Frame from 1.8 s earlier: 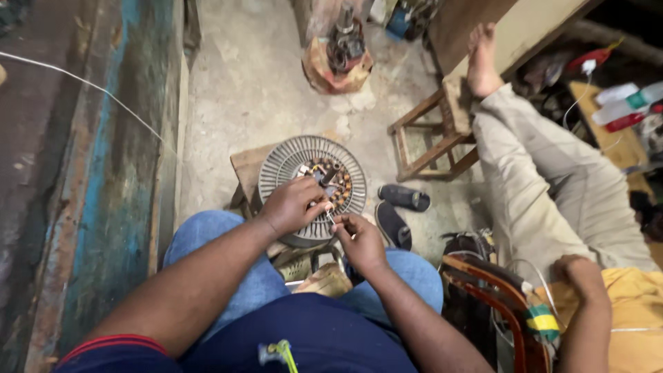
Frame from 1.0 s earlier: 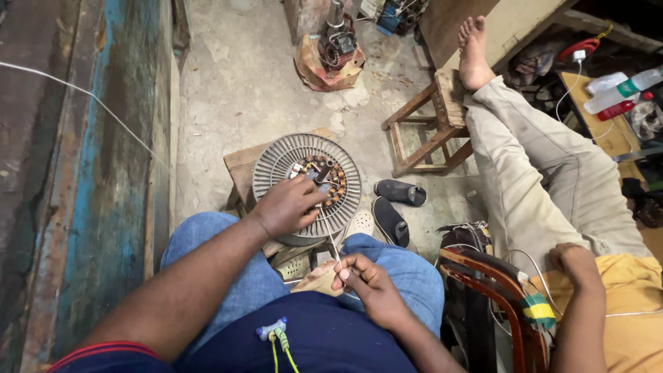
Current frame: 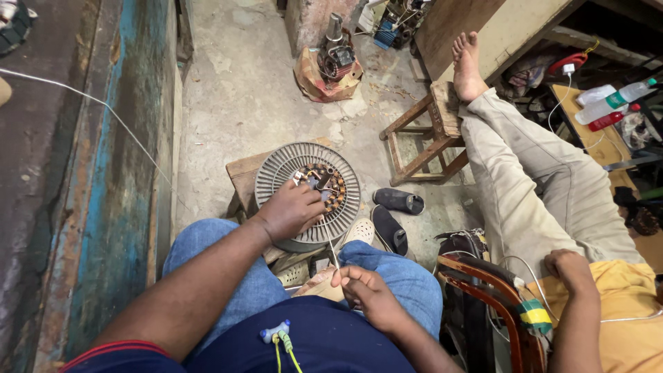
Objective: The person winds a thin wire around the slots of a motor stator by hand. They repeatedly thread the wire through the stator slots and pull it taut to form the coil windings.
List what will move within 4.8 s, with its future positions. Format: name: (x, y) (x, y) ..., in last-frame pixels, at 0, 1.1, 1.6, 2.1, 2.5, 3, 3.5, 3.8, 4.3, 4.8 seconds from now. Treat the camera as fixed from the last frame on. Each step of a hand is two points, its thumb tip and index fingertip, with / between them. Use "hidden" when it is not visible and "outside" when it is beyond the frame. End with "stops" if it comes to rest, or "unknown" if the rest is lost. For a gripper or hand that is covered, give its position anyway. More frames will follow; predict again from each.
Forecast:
thin white wire: (331, 247) (439, 231) (509, 288) (438, 280) (387, 315) (377, 323) (381, 340) (381, 338) (393, 338) (375, 295)
motor stator with copper coils: (319, 189) (323, 208) (323, 208) (323, 208) (323, 208) (323, 208) (323, 208) (323, 208) (323, 208) (322, 192)
left hand: (317, 219)/(319, 210) (374, 160)/(373, 157) (432, 275)/(429, 269) (364, 255)/(358, 248) (424, 282)/(420, 275) (419, 284)/(418, 273) (425, 304)/(420, 292) (435, 304)/(422, 291) (442, 289)/(432, 273) (337, 204)/(332, 186)
right hand: (344, 282)/(334, 285) (526, 330)/(519, 314) (622, 338)/(622, 327) (604, 314)/(604, 300) (456, 309)/(451, 293) (442, 310)/(440, 297) (447, 311)/(455, 306) (445, 305)/(464, 313) (468, 301)/(480, 308) (449, 249)/(459, 252)

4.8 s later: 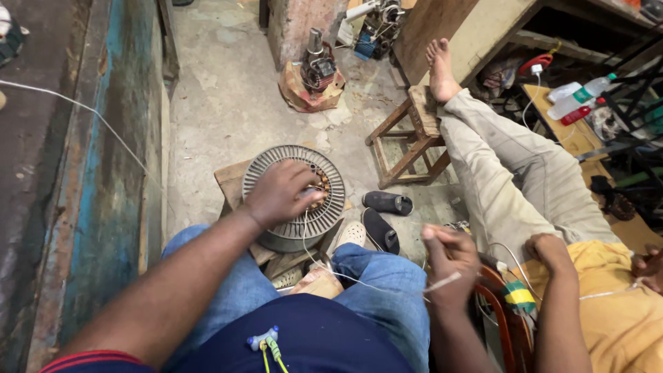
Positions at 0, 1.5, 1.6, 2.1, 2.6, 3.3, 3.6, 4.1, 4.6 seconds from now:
thin white wire: (363, 283) (329, 237) (330, 238) (331, 237) (331, 237) (332, 232) (341, 214) (325, 210) (321, 195)
left hand: (321, 199)/(315, 183) (309, 222)/(302, 193) (308, 222)/(302, 192) (307, 223)/(302, 193) (306, 224)/(303, 193) (307, 224)/(303, 193) (307, 224)/(303, 193) (306, 212)/(305, 197) (304, 207)/(305, 200)
right hand: (429, 234)/(437, 236) (328, 205)/(334, 206) (329, 204)/(335, 205) (332, 204)/(337, 206) (330, 206)/(335, 208) (326, 206)/(331, 205) (322, 204)/(327, 202) (314, 207)/(318, 200) (340, 200)/(335, 178)

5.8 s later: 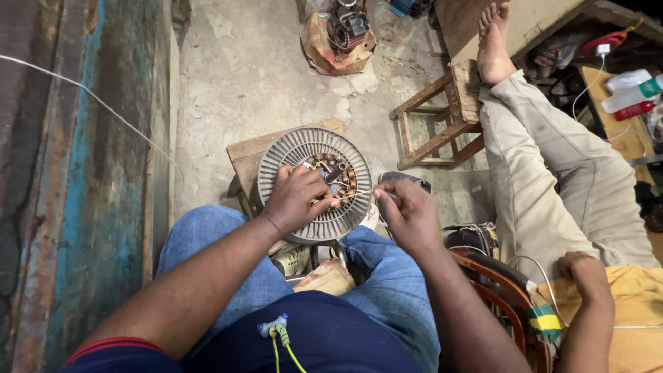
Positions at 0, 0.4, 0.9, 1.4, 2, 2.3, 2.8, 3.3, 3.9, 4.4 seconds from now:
thin white wire: (357, 195) (360, 198) (352, 184) (370, 152) (350, 187) (350, 188) (344, 229) (373, 262) (340, 230) (426, 292)
left hand: (336, 204)/(327, 196) (334, 199)/(326, 196) (336, 207)/(324, 200) (331, 203)/(324, 199) (329, 205)/(323, 199) (328, 205)/(323, 199) (330, 204)/(324, 198) (330, 203)/(325, 189) (331, 204)/(317, 151) (330, 205)/(315, 149)
right hand: (377, 192)/(381, 192) (387, 192)/(392, 191) (372, 164)/(377, 162) (405, 140)/(406, 129) (313, 233)/(331, 226) (318, 233)/(326, 233) (399, 312)/(407, 311) (428, 314)/(438, 293) (346, 247)/(350, 241) (520, 365)/(516, 366)

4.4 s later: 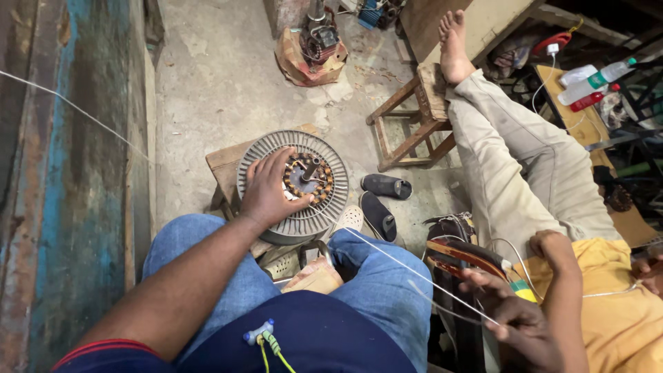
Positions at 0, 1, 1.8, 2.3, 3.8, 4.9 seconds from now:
thin white wire: (404, 267) (388, 260) (391, 270) (392, 271) (463, 293) (423, 311)
left hand: (310, 199)/(290, 148) (287, 176)/(281, 149) (315, 212)/(294, 150) stops
right hand: (492, 320)/(489, 322) (321, 226)/(314, 219) (317, 240)/(310, 244) (319, 242)/(312, 245) (532, 250)/(538, 254) (533, 250)/(539, 255)

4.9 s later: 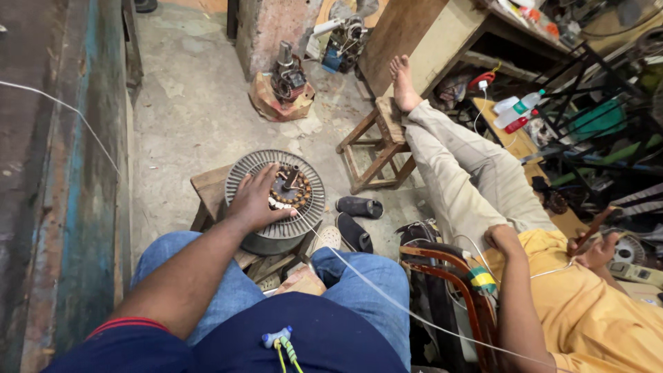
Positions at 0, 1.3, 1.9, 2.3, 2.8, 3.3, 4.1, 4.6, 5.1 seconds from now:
thin white wire: (399, 306) (338, 262) (336, 259) (336, 262) (336, 260) (332, 258) (333, 259) (333, 261) (329, 258)
right hand: (485, 239)/(490, 242) (320, 204)/(320, 200) (315, 205)/(312, 198) (314, 209)/(312, 200) (315, 205)/(310, 197) (316, 200)/(306, 194) (309, 203)/(299, 194) (307, 200)/(300, 196) (301, 197)/(296, 183)

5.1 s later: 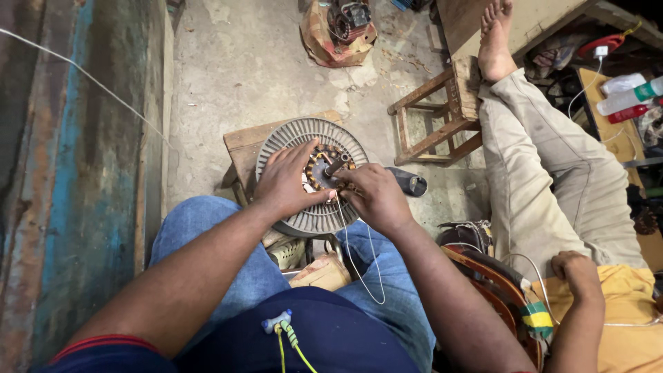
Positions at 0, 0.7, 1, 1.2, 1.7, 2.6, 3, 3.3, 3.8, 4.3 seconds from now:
thin white wire: (363, 278) (334, 208) (347, 203) (344, 217) (370, 249) (382, 289) (344, 220) (350, 231) (333, 232) (360, 225)
motor stator with copper coils: (329, 171) (331, 170) (335, 172) (337, 173) (337, 178) (337, 178) (338, 177) (338, 177) (337, 178) (340, 182)
left hand: (333, 196)/(314, 136) (334, 194)/(317, 137) (339, 194)/(322, 136) (341, 196)/(323, 137) (343, 200)/(325, 140) (340, 199)/(325, 142) (340, 198)/(325, 141) (338, 197)/(324, 142) (339, 198)/(323, 143) (333, 210)/(338, 157)
right hand: (344, 194)/(341, 177) (326, 213)/(331, 207) (322, 246)/(327, 241) (349, 266)/(351, 260) (411, 302)/(411, 305) (456, 321)/(464, 309) (344, 234)/(351, 222) (340, 234)/(348, 221) (336, 257)/(337, 254) (373, 222)/(366, 223)

